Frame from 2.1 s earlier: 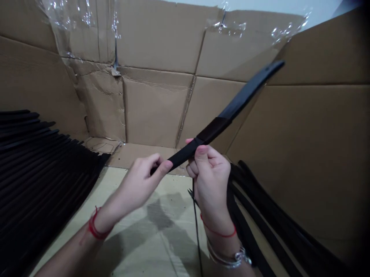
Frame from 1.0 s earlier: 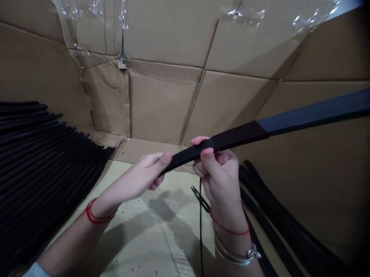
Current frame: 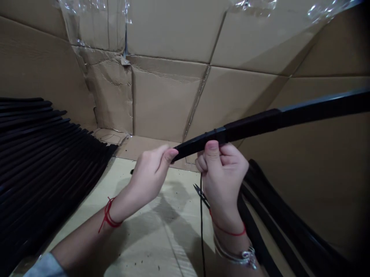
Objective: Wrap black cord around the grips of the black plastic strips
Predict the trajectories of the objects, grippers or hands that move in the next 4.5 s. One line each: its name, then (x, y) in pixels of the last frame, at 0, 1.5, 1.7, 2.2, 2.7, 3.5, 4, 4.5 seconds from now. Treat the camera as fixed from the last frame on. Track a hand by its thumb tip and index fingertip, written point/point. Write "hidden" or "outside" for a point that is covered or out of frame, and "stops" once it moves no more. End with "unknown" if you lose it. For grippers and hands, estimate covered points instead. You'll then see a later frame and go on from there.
curved black plastic strip: (246, 128) (225, 129) (221, 120) (225, 123) (222, 121) (222, 122) (214, 122) (224, 120)
black cord: (202, 215) (194, 212) (195, 211) (197, 216) (201, 217) (193, 214) (198, 215) (200, 215)
left hand: (177, 144)/(172, 169) (187, 152)/(172, 168) (178, 143)/(176, 170) (185, 151)/(176, 171) (182, 144)/(179, 167) (187, 148)/(179, 161) (186, 153)/(178, 167) (187, 150)/(183, 174)
right hand: (214, 137)/(206, 152) (195, 139)/(189, 145) (187, 142)/(183, 139) (199, 140)/(199, 156) (190, 140)/(188, 146) (188, 143)/(179, 143) (184, 147)/(180, 146) (186, 147)/(180, 147)

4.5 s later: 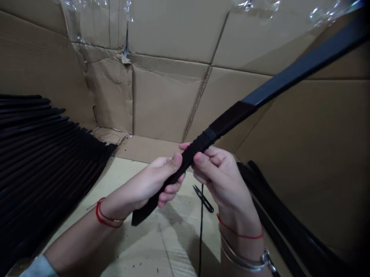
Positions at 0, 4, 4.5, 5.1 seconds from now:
curved black plastic strip: (227, 121) hidden hidden (160, 87)
black cord: (202, 219) (152, 177) (139, 184) (159, 220)
right hand: (187, 149)/(181, 148) outside outside outside/(220, 220)

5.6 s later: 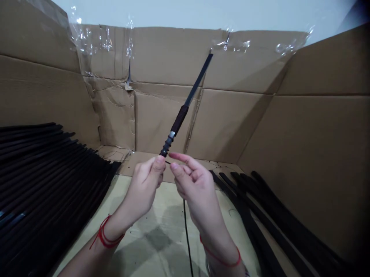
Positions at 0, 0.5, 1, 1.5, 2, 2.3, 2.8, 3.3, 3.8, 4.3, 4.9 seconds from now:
curved black plastic strip: (179, 122) (198, 132) (196, 127) (219, 127) (218, 128) (202, 126) (201, 124) (227, 146) (222, 145) (216, 147) (210, 144)
black cord: (186, 225) (196, 227) (198, 234) (203, 232) (208, 231) (205, 234) (197, 231) (224, 230) (214, 231) (207, 229) (209, 231)
left hand: (165, 153)/(161, 176) (179, 161)/(175, 180) (178, 160)/(170, 179) (179, 160)/(179, 182) (184, 166)/(181, 191) (180, 163)/(180, 195) (175, 162)/(171, 191) (193, 177)/(181, 204) (195, 184)/(175, 198) (183, 167)/(179, 193) (181, 168)/(177, 196)
right hand: (167, 160)/(166, 154) (176, 165)/(173, 167) (182, 158)/(181, 167) (185, 160)/(183, 165) (178, 164)/(179, 167) (178, 161)/(172, 166) (184, 162)/(176, 160) (227, 153)/(207, 152) (209, 157)/(199, 160) (195, 158)/(184, 155) (195, 158)/(184, 155)

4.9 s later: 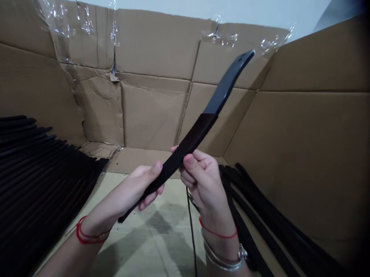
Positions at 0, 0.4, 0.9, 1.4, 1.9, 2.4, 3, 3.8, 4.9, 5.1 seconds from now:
curved black plastic strip: (195, 136) (205, 142) (207, 137) (192, 134) (197, 136) (195, 128) (197, 129) (194, 129) (194, 125) (188, 118)
black cord: (191, 223) (184, 222) (194, 221) (188, 220) (183, 222) (181, 219) (179, 219) (182, 222) (188, 224) (184, 221)
left hand: (166, 161)/(163, 190) (165, 160)/(154, 177) (169, 163)/(158, 180) (168, 161)/(162, 185) (161, 155)/(156, 182) (164, 158)/(154, 179) (166, 158)/(159, 178) (166, 159)/(155, 173) (175, 171)/(170, 193) (171, 161)/(164, 177)
right hand: (179, 150)/(169, 148) (186, 146)/(182, 155) (176, 153)/(174, 149) (175, 149)/(165, 149) (171, 153)/(162, 151) (178, 146)/(170, 146) (170, 149)/(163, 151) (175, 147)/(173, 154) (170, 154)/(169, 160) (171, 153)/(163, 152)

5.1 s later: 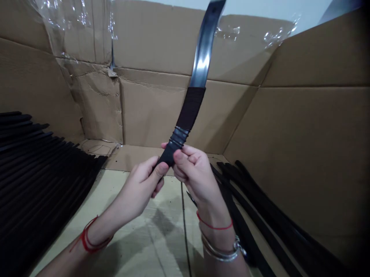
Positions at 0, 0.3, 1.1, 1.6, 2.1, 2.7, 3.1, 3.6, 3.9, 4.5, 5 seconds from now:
curved black plastic strip: (189, 112) (190, 119) (210, 111) (191, 106) (196, 108) (213, 126) (206, 123) (202, 125) (197, 126) (199, 128) (202, 126)
black cord: (184, 219) (182, 220) (185, 219) (179, 224) (180, 222) (196, 219) (199, 214) (202, 219) (196, 219) (193, 219) (191, 219)
left hand: (171, 158)/(163, 175) (167, 157)/(162, 168) (168, 156)/(166, 180) (160, 149)/(162, 182) (167, 153)/(164, 171) (176, 164)/(175, 184) (164, 155)/(160, 177) (171, 163)/(169, 191) (172, 160)/(168, 188) (173, 160)/(170, 180) (169, 157)/(167, 187)
right hand: (171, 149)/(162, 148) (164, 150)/(159, 149) (166, 152)/(168, 152) (160, 154)/(156, 157) (165, 148)/(170, 163) (202, 138)/(206, 160) (196, 140)/(194, 139) (184, 145)/(181, 150) (182, 143)/(171, 143) (184, 141)/(182, 148) (180, 144)/(175, 147)

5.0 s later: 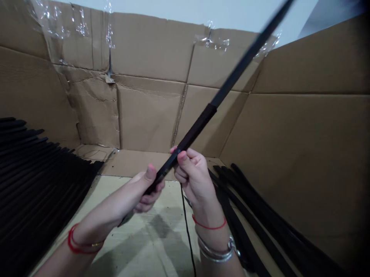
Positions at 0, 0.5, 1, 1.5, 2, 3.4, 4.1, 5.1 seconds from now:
curved black plastic strip: (195, 131) (184, 130) (197, 137) (177, 130) (181, 135) (186, 128) (186, 123) (188, 121)
black cord: (186, 223) (183, 223) (186, 224) (182, 225) (178, 222) (183, 224) stops
left hand: (164, 161)/(163, 191) (159, 158)/(155, 175) (163, 161)/(162, 188) (170, 165)/(162, 180) (168, 165)/(164, 184) (165, 162)/(163, 183) (162, 154)/(152, 181) (172, 169)/(163, 181)
right hand: (174, 149)/(170, 152) (176, 147)/(171, 144) (170, 153)/(160, 153) (171, 148)/(169, 150) (168, 152)/(162, 154) (171, 155)/(159, 153) (166, 153)/(165, 157) (174, 149)/(170, 148)

